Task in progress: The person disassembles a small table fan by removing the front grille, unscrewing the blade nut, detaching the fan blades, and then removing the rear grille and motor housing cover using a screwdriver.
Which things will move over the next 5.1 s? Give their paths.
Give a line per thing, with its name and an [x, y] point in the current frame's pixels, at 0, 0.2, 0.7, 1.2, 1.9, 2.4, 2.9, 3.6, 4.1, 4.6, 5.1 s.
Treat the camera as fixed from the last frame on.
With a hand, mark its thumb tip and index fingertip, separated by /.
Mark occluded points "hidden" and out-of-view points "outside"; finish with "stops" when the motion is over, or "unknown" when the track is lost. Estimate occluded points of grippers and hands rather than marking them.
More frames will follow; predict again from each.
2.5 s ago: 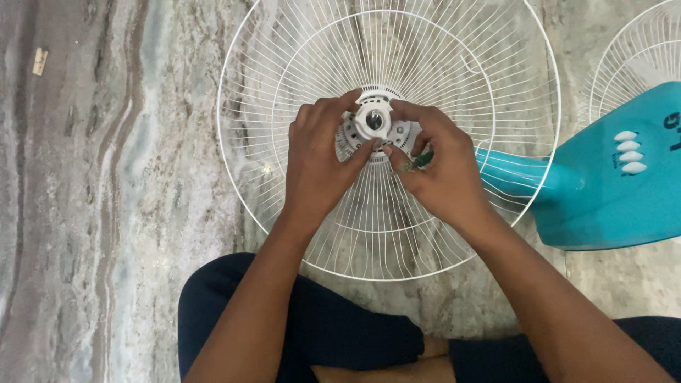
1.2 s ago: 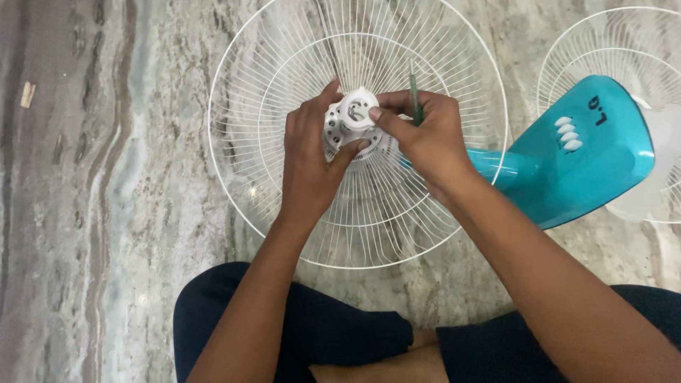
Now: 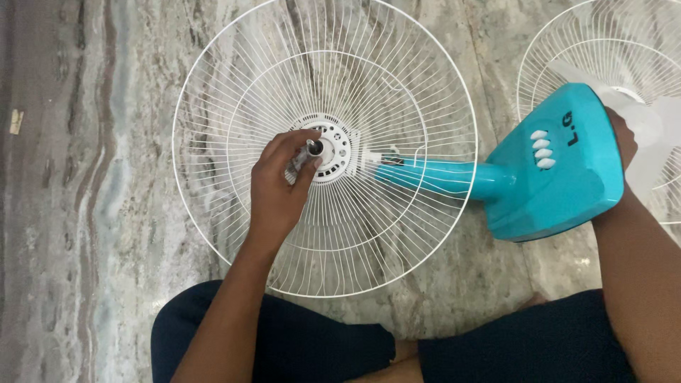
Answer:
teal table fan body with white motor: [452, 178] [448, 178] [445, 177] [445, 177] [445, 177] [438, 181] [448, 161] [553, 167] stops
white rear wire grille with perforated hub: [321, 148] [321, 148] [321, 148] [317, 146] [331, 93] outside outside outside outside outside outside
green screwdriver: hidden hidden [616, 85] [479, 126] [566, 72] outside outside outside outside [625, 153] outside
white plastic lock nut: hidden hidden hidden hidden hidden hidden [618, 96] [618, 96] [618, 96] [618, 96] outside
white front wire grille: [628, 106] [628, 106] [628, 106] [628, 106] [628, 106] [628, 106] [628, 106] [628, 106] [628, 106] outside outside
translucent three-blade fan propeller: [645, 122] [645, 122] [645, 122] [645, 122] [645, 122] [645, 122] [645, 122] [645, 122] [645, 122] [645, 122] outside
black blade cap nut: hidden hidden hidden hidden hidden hidden [653, 107] [653, 107] [653, 107] [653, 107] outside
left hand: [318, 160]/[315, 135] [317, 164]/[312, 133] [209, 150]/[158, 120] [182, 149]/[206, 143] [151, 149]/[191, 114] [321, 159]/[313, 136] [296, 123]/[295, 114] outside/[623, 57] outside [651, 2]/outside [644, 96]/[588, 68]
right hand: [567, 129]/[581, 129] [572, 113]/[581, 110] [579, 85]/[572, 82] [461, 131]/[474, 109] [531, 85]/[517, 73] outside outside outside [620, 193]/[636, 159] [643, 156]/[641, 149] outside

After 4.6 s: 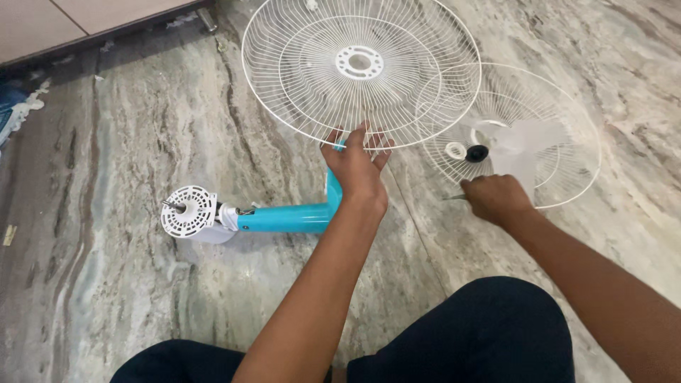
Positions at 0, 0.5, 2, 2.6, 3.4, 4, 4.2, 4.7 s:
teal table fan body with white motor: [279, 218] [279, 218] [288, 224] [283, 217] [310, 226] [272, 231] stops
white rear wire grille with perforated hub: [360, 62] [414, 108] [366, 192] stops
green screwdriver: [462, 197] [570, 140] [313, 167] [281, 176] [249, 194] [245, 196] stops
white plastic lock nut: [455, 150] [575, 82] [207, 279] stops
white front wire grille: [509, 135] [638, 66] [441, 160] stops
translucent three-blade fan propeller: [512, 140] [670, 74] [375, 192] stops
black blade cap nut: [477, 153] [601, 92] [346, 227] stops
left hand: [361, 129]/[339, 125] [416, 166]/[391, 152] [219, 213]/[154, 176] [245, 232]/[195, 178] [257, 244]/[225, 191] [255, 245]/[223, 190] [254, 244]/[224, 190] [252, 239]/[221, 190]
right hand: [471, 197]/[472, 192] [580, 149]/[590, 142] [317, 172]/[323, 163] [275, 180]/[277, 182] [251, 201]/[252, 176] [249, 195]/[252, 182] stops

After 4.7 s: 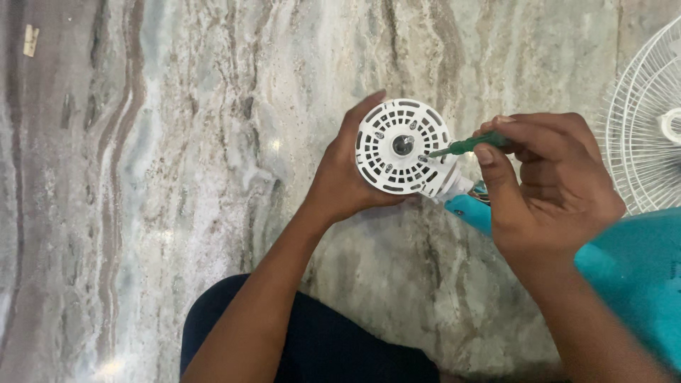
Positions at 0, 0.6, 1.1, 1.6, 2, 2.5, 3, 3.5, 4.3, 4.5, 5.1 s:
teal table fan body with white motor: [476, 214] [411, 222] [412, 222] [419, 213] [433, 214] [439, 200] [436, 194] [420, 179] [426, 170] [425, 169] [430, 163]
green screwdriver: [468, 145] [581, 190] [579, 210] [613, 217] [680, 320] outside [643, 361] [546, 336] [625, 234] [634, 229] [637, 235]
left hand: [415, 200]/[381, 96] [396, 167]/[424, 92] [450, 184]/[527, 126] [528, 45]/[480, 9] [484, 30]/[465, 29] outside outside outside outside outside outside
right hand: [488, 142]/[505, 120] [595, 184]/[635, 186] [586, 226]/[635, 235] [628, 238]/[610, 203] outside/[675, 304] outside [597, 349]/[630, 338] [528, 347]/[521, 294] [603, 225]/[613, 192] [614, 223]/[617, 188] [619, 235]/[623, 194]

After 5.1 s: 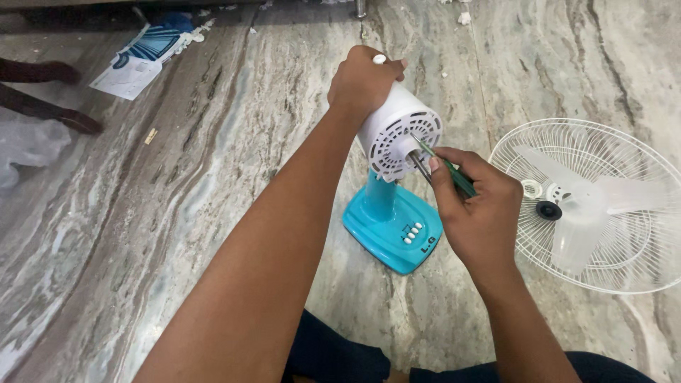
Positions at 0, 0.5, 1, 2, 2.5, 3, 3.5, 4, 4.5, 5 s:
green screwdriver: [444, 166] [443, 168] [446, 170] [443, 170] [442, 171] [445, 171] [436, 169] [427, 154] [433, 165] [431, 159]
left hand: [405, 65]/[387, 70] [405, 67]/[390, 72] [407, 69]/[393, 76] [424, 64]/[412, 58] [435, 75]/[417, 79] [435, 71]/[417, 79] [445, 77]/[417, 87] [443, 78]/[415, 87] [441, 77]/[414, 87] [447, 80]/[414, 91]
right hand: [433, 163]/[436, 151] [432, 164]/[436, 151] [436, 168]/[442, 152] [433, 165]/[437, 153] [434, 168]/[433, 152] [437, 169]/[435, 152] [437, 175]/[433, 152] [452, 179]/[429, 151] [430, 169]/[434, 157] [435, 170]/[437, 160]

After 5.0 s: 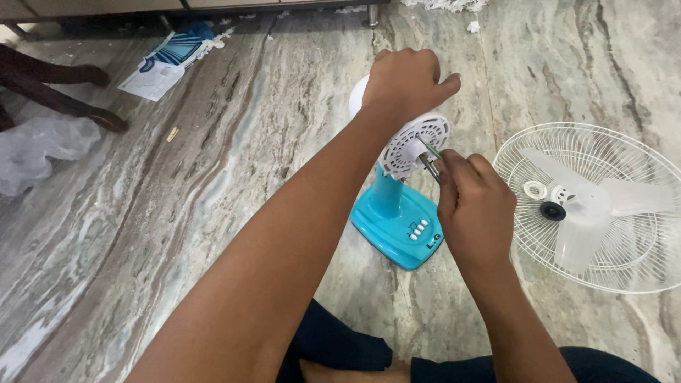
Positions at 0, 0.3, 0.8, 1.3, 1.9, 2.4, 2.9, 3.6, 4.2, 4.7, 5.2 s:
green screwdriver: [437, 154] [439, 152] [425, 212] [492, 172] [468, 162] [462, 161] [461, 159] [461, 157] [458, 158] [453, 156] [454, 161]
left hand: [456, 81]/[423, 91] [457, 79]/[426, 89] [464, 81]/[433, 91] [468, 78]/[439, 87] [437, 55]/[425, 61] [432, 61]/[421, 64] [428, 67]/[413, 72] [424, 66]/[409, 68] [424, 64]/[406, 65] stops
right hand: [441, 164]/[443, 155] [439, 164]/[445, 150] [440, 172]/[439, 167] [470, 173]/[473, 170] [463, 162]/[462, 168] [460, 159]/[452, 175] [464, 161]/[452, 171] [464, 171]/[466, 152] [455, 169]/[464, 157] [453, 167]/[460, 155] [451, 171]/[457, 160]

